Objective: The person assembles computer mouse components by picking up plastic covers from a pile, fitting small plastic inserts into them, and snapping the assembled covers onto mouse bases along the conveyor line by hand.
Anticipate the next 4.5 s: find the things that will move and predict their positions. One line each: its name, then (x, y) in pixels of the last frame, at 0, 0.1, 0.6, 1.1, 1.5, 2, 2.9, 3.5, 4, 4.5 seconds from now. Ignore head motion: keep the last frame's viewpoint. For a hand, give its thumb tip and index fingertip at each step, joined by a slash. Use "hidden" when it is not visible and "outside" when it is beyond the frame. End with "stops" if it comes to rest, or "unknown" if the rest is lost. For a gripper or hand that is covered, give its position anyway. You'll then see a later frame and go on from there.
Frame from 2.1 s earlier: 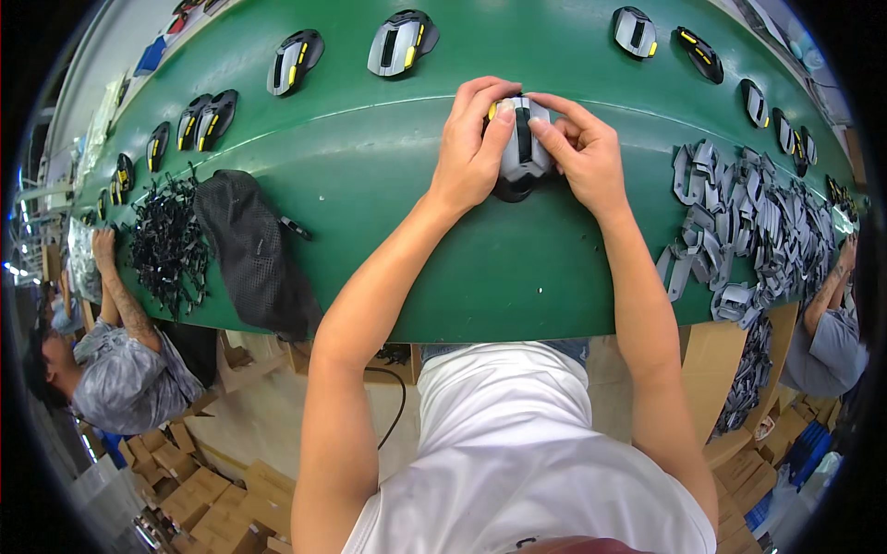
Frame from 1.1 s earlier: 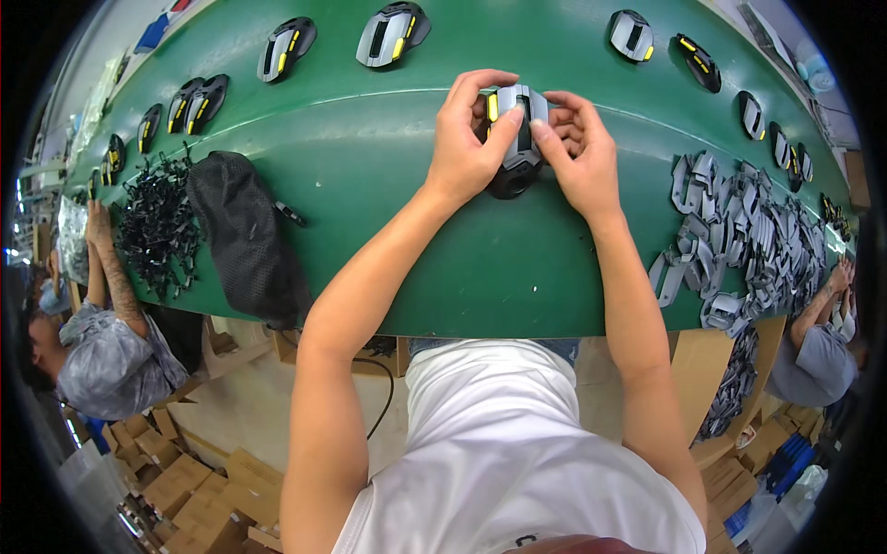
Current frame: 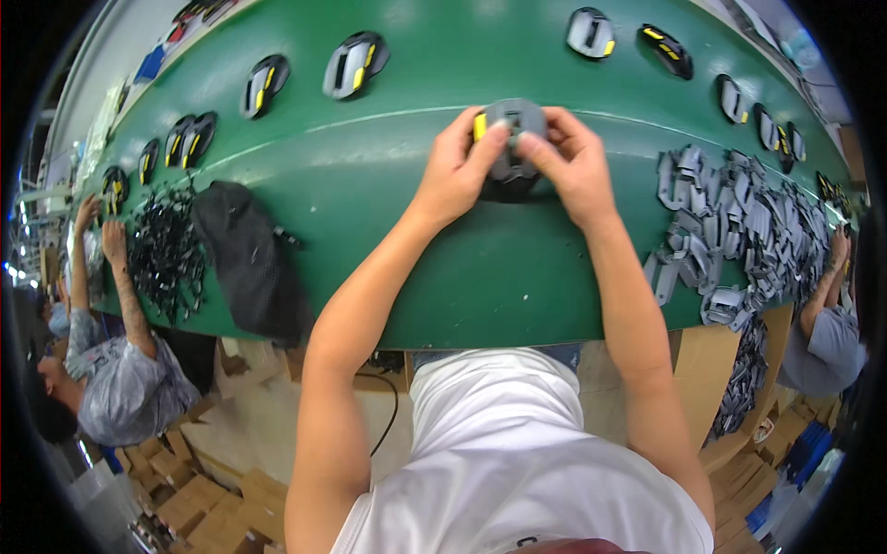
black mouse shell with grey cover and yellow buttons: (510, 141) (489, 131) (510, 125) (497, 116) (501, 130) (504, 144) (502, 149) (506, 148) (506, 148) (399, 85)
left hand: (506, 129)/(506, 128) (481, 113)/(495, 114) (471, 104)/(497, 105) (461, 96)/(488, 103) (468, 104)/(488, 113) (478, 107)/(494, 135) (475, 114)/(463, 114) (475, 115)/(472, 112) (467, 109)/(492, 137) (358, 77)/(397, 74)
right hand: (521, 145)/(521, 117) (500, 153)/(510, 112) (517, 150)/(522, 106) (537, 142)/(536, 86) (524, 133)/(520, 137) (526, 143)/(524, 149) (527, 144)/(526, 158) (530, 145)/(521, 147) (514, 166)/(517, 153) (514, 158)/(507, 126)

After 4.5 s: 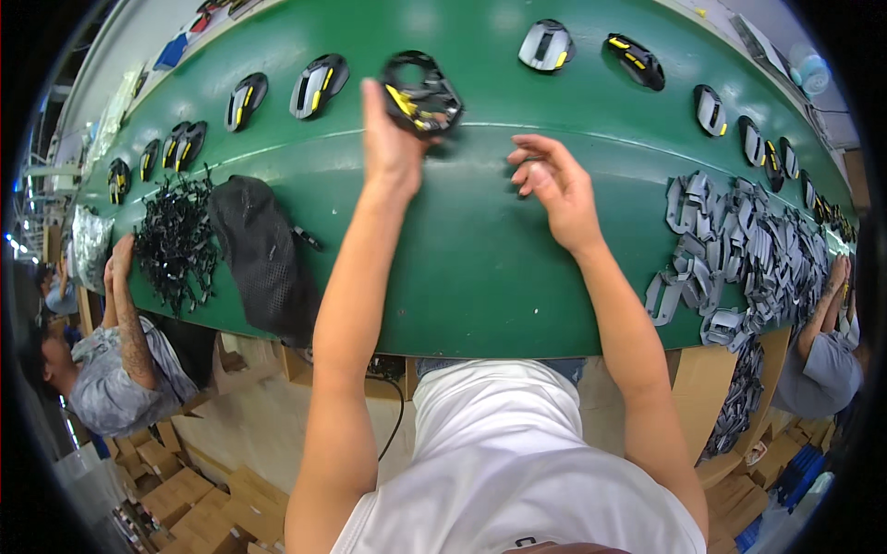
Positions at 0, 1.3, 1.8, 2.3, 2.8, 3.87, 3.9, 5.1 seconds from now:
black mouse shell with grey cover and yellow buttons: (420, 94) (402, 40) stops
grey slotted mouse cover: hidden hidden hidden (507, 139) (495, 141) (516, 190) (515, 191) (536, 195)
grey slotted mouse cover: hidden (691, 170) (630, 148) (555, 130) stops
left hand: (379, 83)/(418, 83) (451, 124)/(441, 104) (443, 121)/(433, 105) (491, 148)/(492, 121) (491, 140)/(482, 100) (504, 147)/(500, 181) (503, 147)/(500, 181) (535, 156)/(534, 183)
right hand: (528, 174)/(522, 142) (614, 140)/(621, 121) (548, 161)/(550, 140) (523, 169)/(519, 162) (527, 169)/(530, 153) (533, 160)/(525, 179) (534, 159)/(524, 180) (552, 161)/(548, 182)

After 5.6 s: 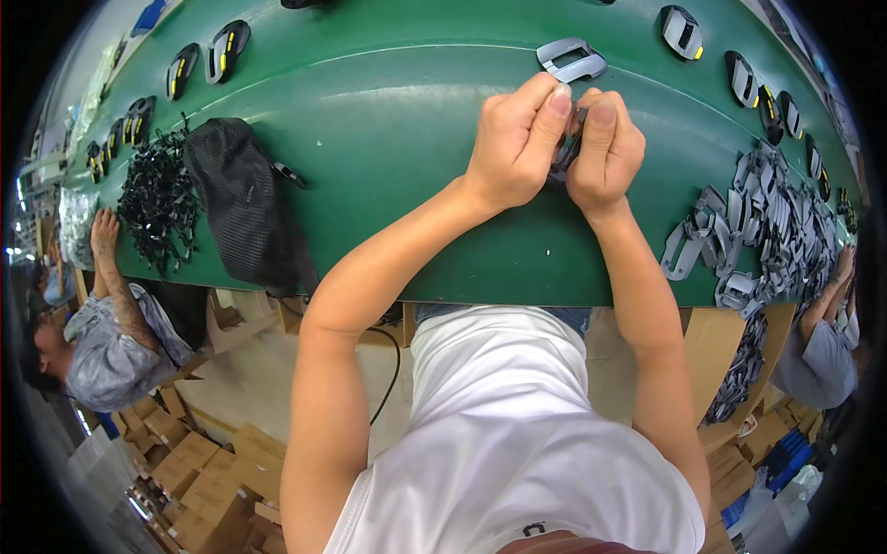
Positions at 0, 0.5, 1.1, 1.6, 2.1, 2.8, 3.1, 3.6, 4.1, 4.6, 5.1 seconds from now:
black mouse base with yellow buttons: outside outside outside outside outside (533, 65) (536, 69) (542, 88) (539, 88) (551, 68) (545, 65)
grey slotted mouse cover: (572, 134) (582, 131) (571, 136) (546, 95) (598, 58) (602, 50) (566, 67) (558, 85) (558, 82) hidden hidden
left hand: (569, 92)/(562, 122) (585, 100)/(575, 119) (568, 99)/(556, 118) (514, 49)/(520, 62) outside (562, 119)/(521, 24) (569, 123)/(533, 24) (553, 61)/(540, 76) (550, 59)/(538, 68) (490, 6)/(534, 40) (523, 34)/(526, 57)
right hand: (604, 100)/(581, 120) (614, 98)/(587, 111) (599, 100)/(576, 119) (544, 95)/(548, 73) (597, 52)/(603, 41) (636, 55)/(622, 32) (588, 61)/(582, 39) (570, 78)/(562, 61) (563, 89)/(560, 61) (566, 123)/(550, 102) (573, 75)/(560, 71)

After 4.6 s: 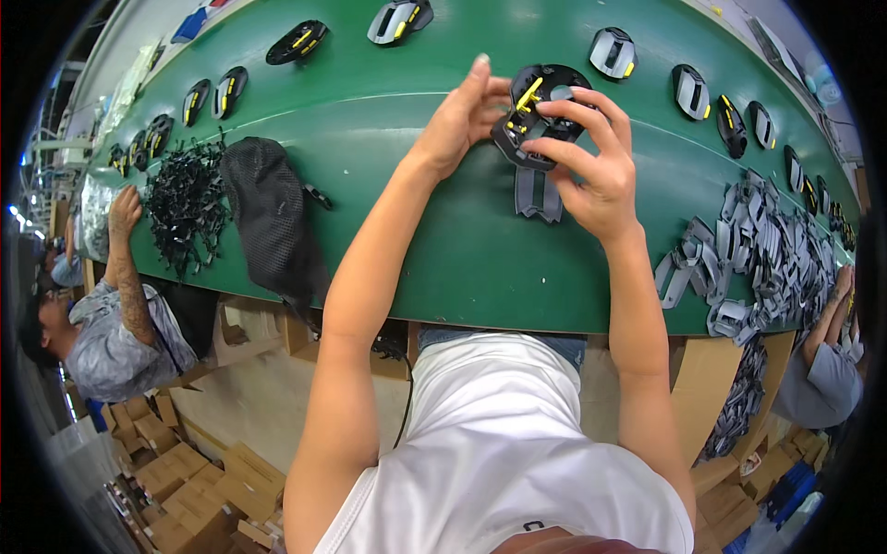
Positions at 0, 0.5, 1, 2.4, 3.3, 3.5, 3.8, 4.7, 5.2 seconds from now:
black mouse base with yellow buttons: (541, 116) (537, 115) (538, 129) (420, 10) stops
grey slotted mouse cover: (578, 103) (578, 103) (578, 103) (547, 106) (552, 166) (543, 170) (553, 170) (565, 167) (567, 171)
left hand: (489, 62)/(528, 92) (517, 87)/(521, 107) (514, 84)/(531, 112) (531, 127)/(524, 84) (523, 109)/(515, 145) (508, 109)/(508, 149) (540, 119)/(538, 160) (561, 139)/(554, 161) (555, 136)/(550, 168)
right hand: (555, 166)/(538, 146) (561, 122)/(552, 119) (563, 131)/(552, 123) (541, 131)/(563, 109) (543, 122)/(535, 143) (538, 124)/(521, 151) (561, 133)/(544, 160) (585, 131)/(568, 158) (591, 136)/(572, 168)

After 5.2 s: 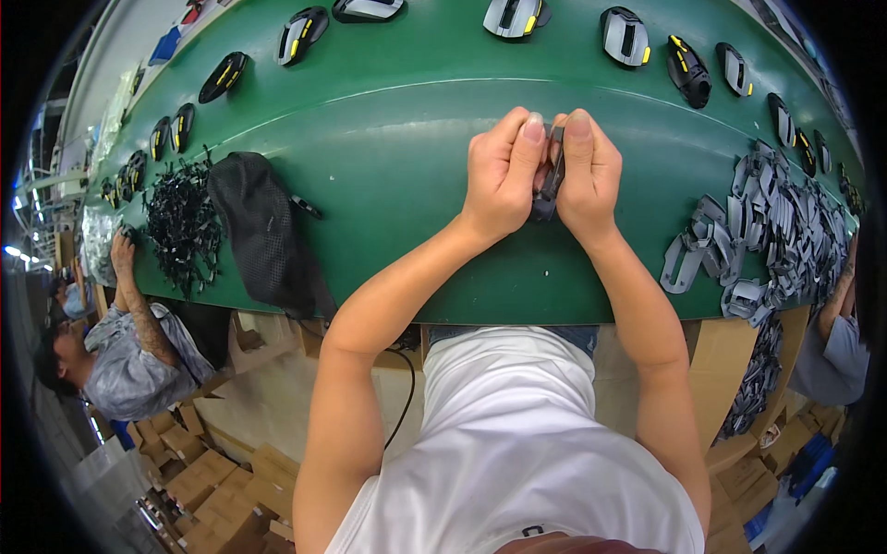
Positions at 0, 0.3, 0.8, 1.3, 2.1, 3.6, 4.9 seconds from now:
grey slotted mouse cover: (552, 163) (549, 163) (549, 160) (546, 159) (559, 165) (563, 148) (562, 154)

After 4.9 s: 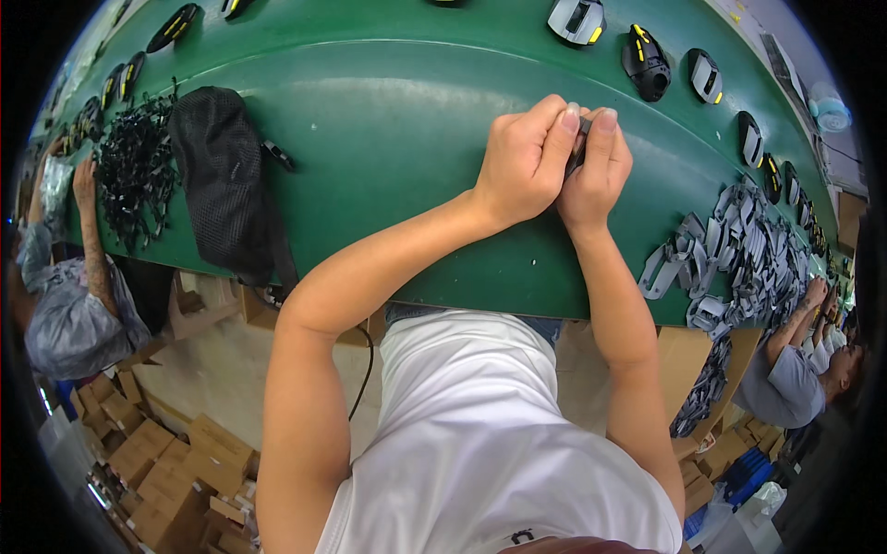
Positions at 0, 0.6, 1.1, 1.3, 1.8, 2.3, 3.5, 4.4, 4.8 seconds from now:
black mouse base with yellow buttons: (646, 62) (646, 62) (646, 62) (646, 62) (652, 53) (626, 26) (536, 101) (548, 91) (549, 105)
grey slotted mouse cover: (578, 144) (575, 115) (567, 146) (597, 99) (636, 87) (641, 77) (552, 88) hidden hidden
left hand: (575, 114)/(566, 137) (585, 130)/(572, 141) (563, 109)/(556, 127) (541, 88)/(537, 71) (629, 46)/(629, 30) (627, 53)/outside (558, 91)/(549, 59) (545, 76)/(538, 72) (512, 41)/(513, 95)
right hand: (611, 112)/(577, 134) (599, 107)/(571, 139) (603, 105)/(574, 130) (622, 87)/(605, 93) (634, 84)/(653, 81) (643, 85)/(655, 80) (558, 105)/(550, 85) (550, 116)/(556, 86) (571, 103)/(547, 100)

